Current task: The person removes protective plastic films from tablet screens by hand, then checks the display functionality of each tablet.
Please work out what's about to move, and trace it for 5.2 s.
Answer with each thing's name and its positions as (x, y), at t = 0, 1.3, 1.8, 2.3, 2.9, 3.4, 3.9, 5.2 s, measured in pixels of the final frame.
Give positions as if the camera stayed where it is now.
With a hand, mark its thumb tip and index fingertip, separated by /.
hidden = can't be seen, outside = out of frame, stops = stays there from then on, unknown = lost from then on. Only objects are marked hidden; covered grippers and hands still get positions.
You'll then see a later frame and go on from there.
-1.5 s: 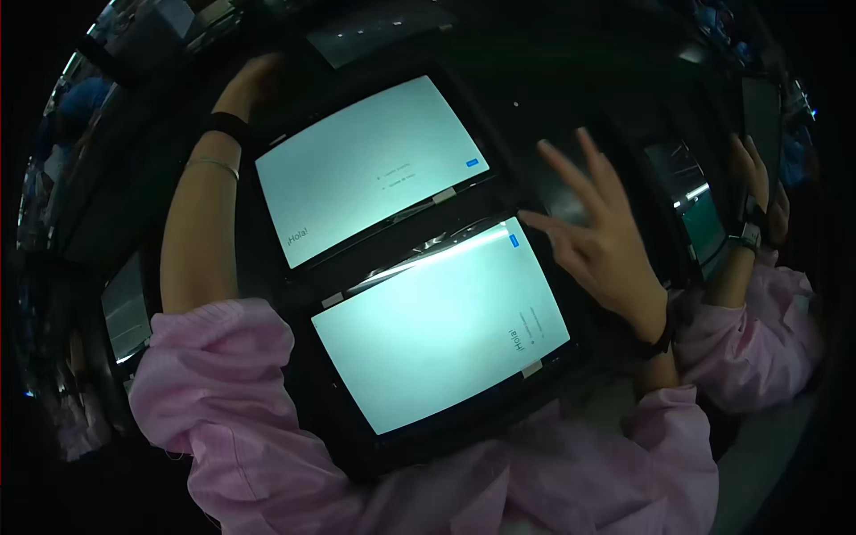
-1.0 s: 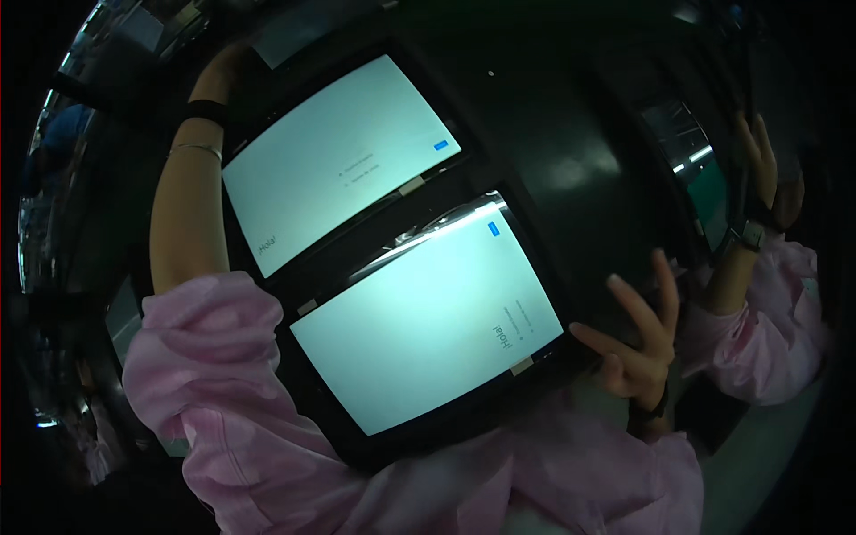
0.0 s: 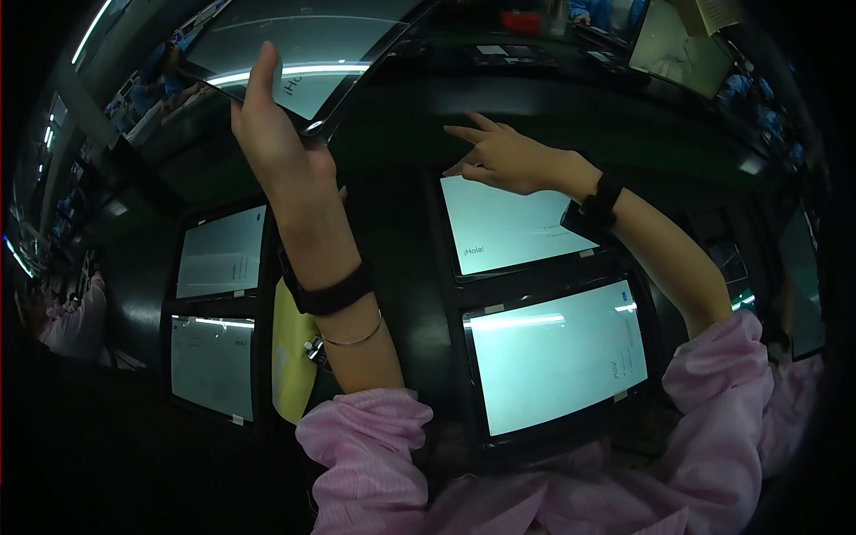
black foam tray: (538, 288) (538, 288) (538, 288) (538, 288) (535, 246) (531, 147) (551, 143) (446, 137)
tablet with lit screen: (519, 223) (519, 223) (519, 223) (519, 223) (521, 187) (503, 114) (503, 120) (390, 137)
tablet with lit screen: (559, 356) (559, 356) (559, 356) (559, 356) (551, 321) (569, 184) (598, 170) hidden
gray tablet with plastic film: (308, 47) (336, 37) (299, 64) (282, 90) (307, 90) (282, 85) (297, 75) (505, 17)
left hand: (269, 51)/(263, 52) (259, 46)/(256, 52) (259, 47)/(253, 55) (252, 69)/(240, 53) (275, 90)/(256, 56) (234, 64)/(243, 62) (243, 57)/(248, 65) (365, 51)/(381, 26)
right hand: (465, 171)/(458, 174) (628, 233)/(633, 239) (547, 255)/(538, 251) (604, 253)/(571, 235) (561, 417)/(570, 400) (622, 246)/(620, 222) (611, 248)/(612, 220) (348, 362)/(309, 340)

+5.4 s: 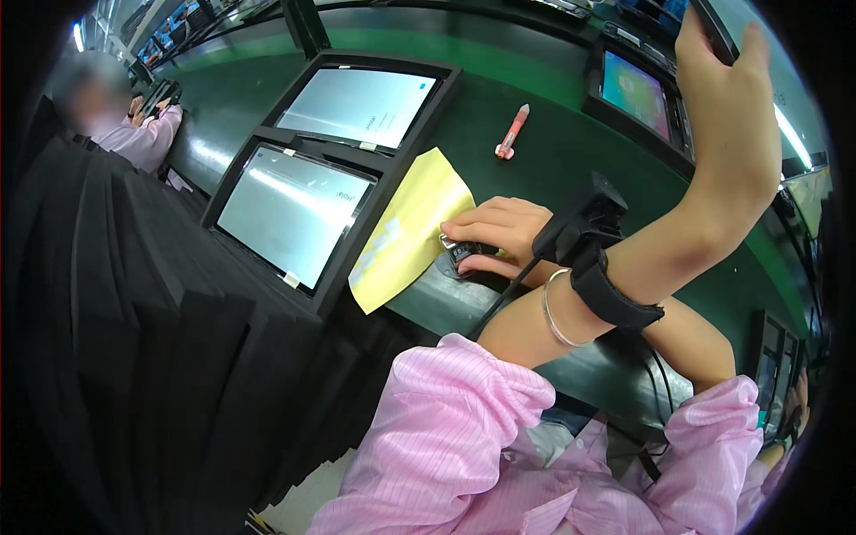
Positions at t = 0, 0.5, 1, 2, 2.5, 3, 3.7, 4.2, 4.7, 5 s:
gray tablet with plastic film: (776, 80) hidden (663, 130) (793, 127) hidden hidden (753, 335) (696, 355) (710, 397) (718, 402)
black foam tray: hidden hidden hidden hidden (816, 248) (723, 331) (652, 307) stops
right hand: (466, 269)/(446, 231) (499, 224)/(485, 157) (809, 157)/(765, 106) unknown

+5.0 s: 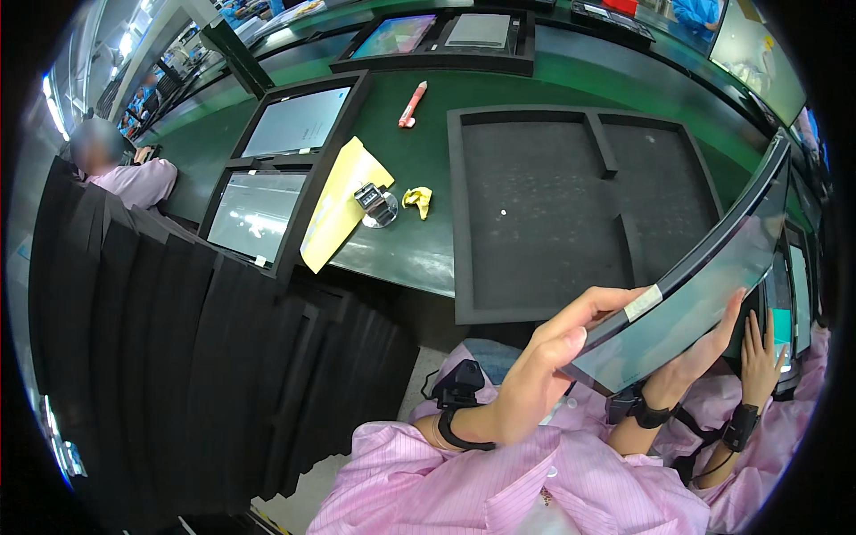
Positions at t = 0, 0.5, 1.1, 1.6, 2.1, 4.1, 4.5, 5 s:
gray tablet with plastic film: (695, 288) (658, 239) (622, 237) (620, 237) (624, 235) (646, 424) (683, 448) (681, 419)
left hand: (585, 329)/(637, 296) (580, 386)/(611, 286) (567, 374)/(589, 282) (573, 387)/(560, 269) (564, 352)/(578, 294) (659, 463)/(633, 453) (582, 342)/(571, 367) (526, 313)/(525, 342)
right hand: (732, 298)/(720, 276) (699, 263)/(690, 247) (678, 233)/(670, 220) (669, 223)/(659, 213) (673, 223)/(661, 212) (669, 324)/(649, 335) (739, 303)/(693, 390) (731, 281)/(696, 375)

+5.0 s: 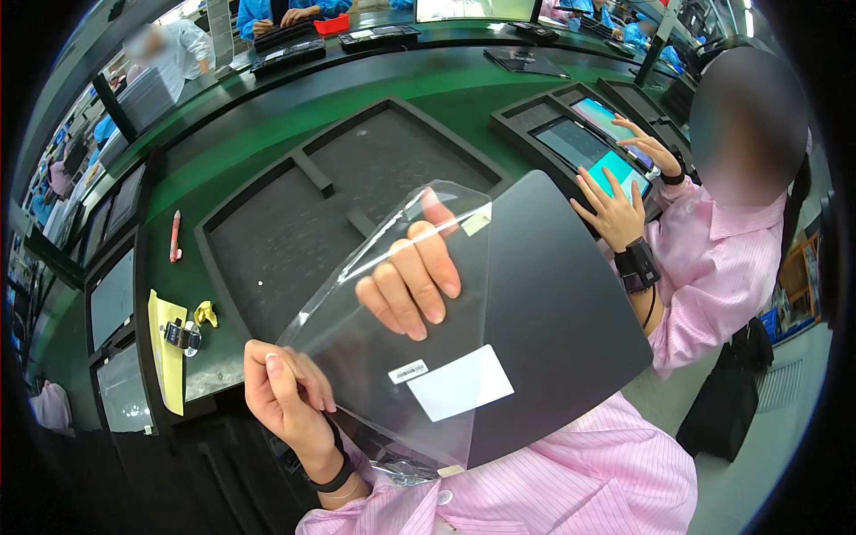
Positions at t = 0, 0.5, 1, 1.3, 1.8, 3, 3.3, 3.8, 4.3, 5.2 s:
gray tablet with plastic film: (488, 334) (474, 311) (465, 302) (459, 300) (477, 314) (276, 371) (237, 275) (229, 339) (228, 378) (276, 400)
tablet with lit screen: (526, 62) (526, 62) (526, 62) (526, 62) (526, 62) (526, 62) (526, 62) (472, 67) (455, 70) (359, 45)
left hand: (266, 350)/(291, 371) (224, 286)/(250, 313) (221, 219)/(265, 241) (259, 205)/(321, 228) (230, 209)/(289, 206) (80, 416)/(127, 356) (81, 381)/(143, 260) (112, 480)/(116, 411) (90, 456)/(146, 439) (129, 473)/(163, 450)
right hand: (438, 190)/(460, 292) (438, 172)/(432, 239) (451, 156)/(444, 200) (520, 135)/(500, 188) (510, 143)/(496, 193) (366, 69)/(364, 147) (185, 164)/(263, 195) (308, 64)/(336, 74) (422, 83)/(430, 83) (417, 49)/(391, 34)

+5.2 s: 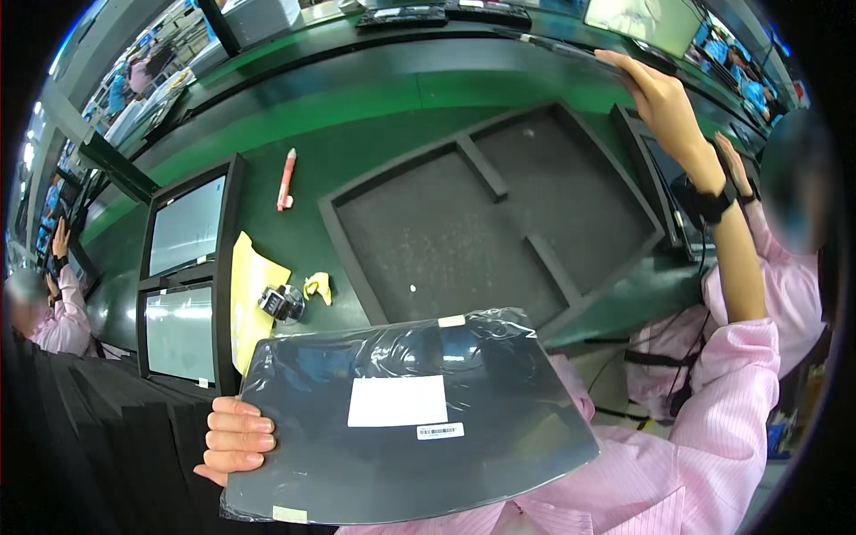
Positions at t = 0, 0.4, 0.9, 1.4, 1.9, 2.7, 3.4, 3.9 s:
gray tablet with plastic film: (408, 421) (390, 449) (401, 406) (412, 424) (459, 435) (440, 465) (409, 453) hidden
tablet with lit screen: (568, 52) (586, 216) (571, 203) stops
left hand: (201, 477)/(258, 461) (197, 456)/(250, 457) (167, 380)/(228, 387) (167, 353)/(227, 347) (165, 335)/(304, 355) (210, 310)/(240, 334) (169, 296)/(226, 323) unknown
right hand: (624, 84)/(606, 57) (644, 265)/(632, 252) (635, 280)/(618, 239) (587, 462)/(605, 460) (607, 293)/(602, 293) (555, 215)/(570, 197) (516, 531)/outside (567, 429)/(569, 398)

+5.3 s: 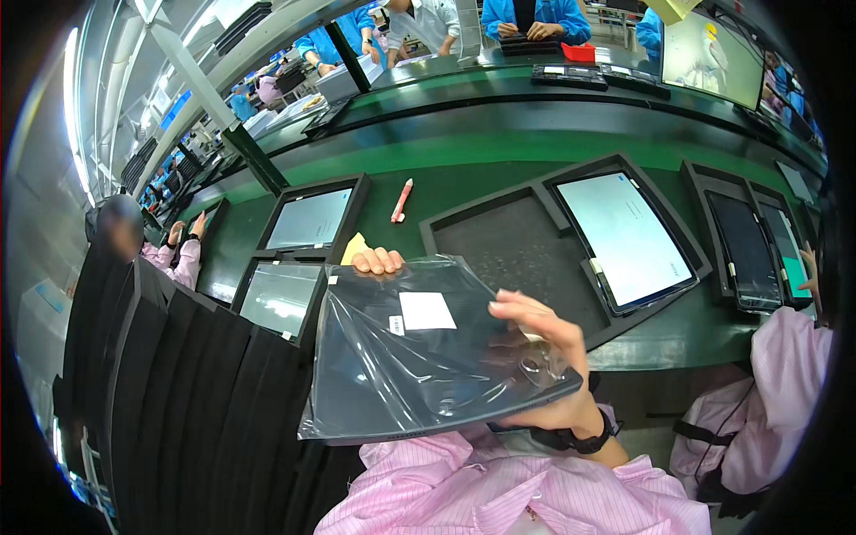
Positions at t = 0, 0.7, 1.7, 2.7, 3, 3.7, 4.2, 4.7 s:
gray tablet with plastic film: (428, 350) (543, 325) (494, 440) (575, 338) (579, 290) (581, 260) (520, 316) (533, 310)
black foam tray: (562, 247) (562, 247) (562, 247) (562, 247) (541, 271) (558, 295) (564, 304) (564, 304)
tablet with lit screen: (623, 238) (623, 238) (623, 238) (623, 238) (546, 179) (624, 266) (633, 321) (633, 321)
left hand: (344, 265)/(366, 273) (407, 355)/(442, 345) (385, 378)/(420, 367) (532, 325)/(545, 323) (544, 396)/(546, 392) (505, 429)/(527, 404) (372, 294)/(445, 284) (419, 322)/(418, 306)
right hand: (558, 392)/(528, 340) (622, 287)/(607, 252) (512, 476)/(531, 470) (632, 285)/(616, 269) (684, 267)/(671, 254) (640, 266)/(629, 279) (642, 238)/(634, 246) (640, 251)/(619, 269)

